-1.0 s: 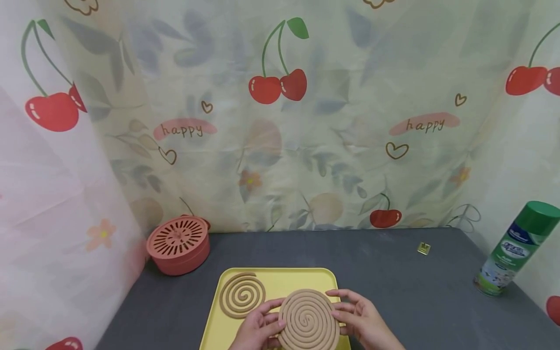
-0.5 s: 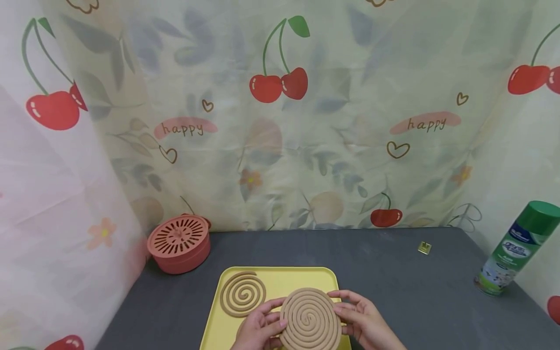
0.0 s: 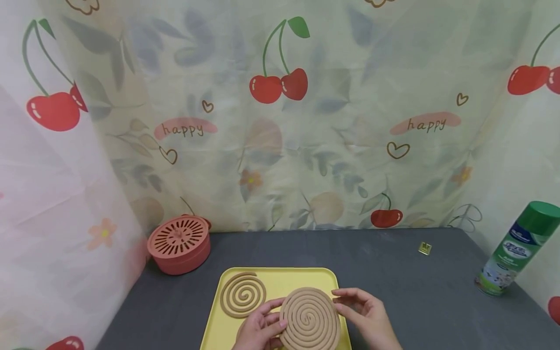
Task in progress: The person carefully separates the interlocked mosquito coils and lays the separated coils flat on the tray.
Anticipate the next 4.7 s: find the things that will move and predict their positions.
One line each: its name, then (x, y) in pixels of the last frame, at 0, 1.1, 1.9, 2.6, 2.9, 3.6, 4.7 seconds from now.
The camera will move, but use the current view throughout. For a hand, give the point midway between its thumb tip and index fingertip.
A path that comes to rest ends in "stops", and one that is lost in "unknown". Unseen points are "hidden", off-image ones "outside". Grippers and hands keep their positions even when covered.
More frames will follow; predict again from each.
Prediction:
right hand: (332, 292) (329, 299) stops

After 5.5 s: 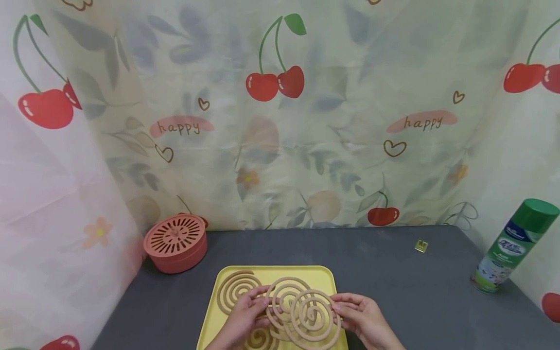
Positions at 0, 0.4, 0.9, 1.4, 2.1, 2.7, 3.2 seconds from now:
tan spiral mosquito coil: (290, 305) (280, 289) (280, 286) (282, 286) (286, 289) stops
left hand: (273, 287) (265, 274) (268, 270) (268, 271) (267, 271) (267, 270) (265, 279)

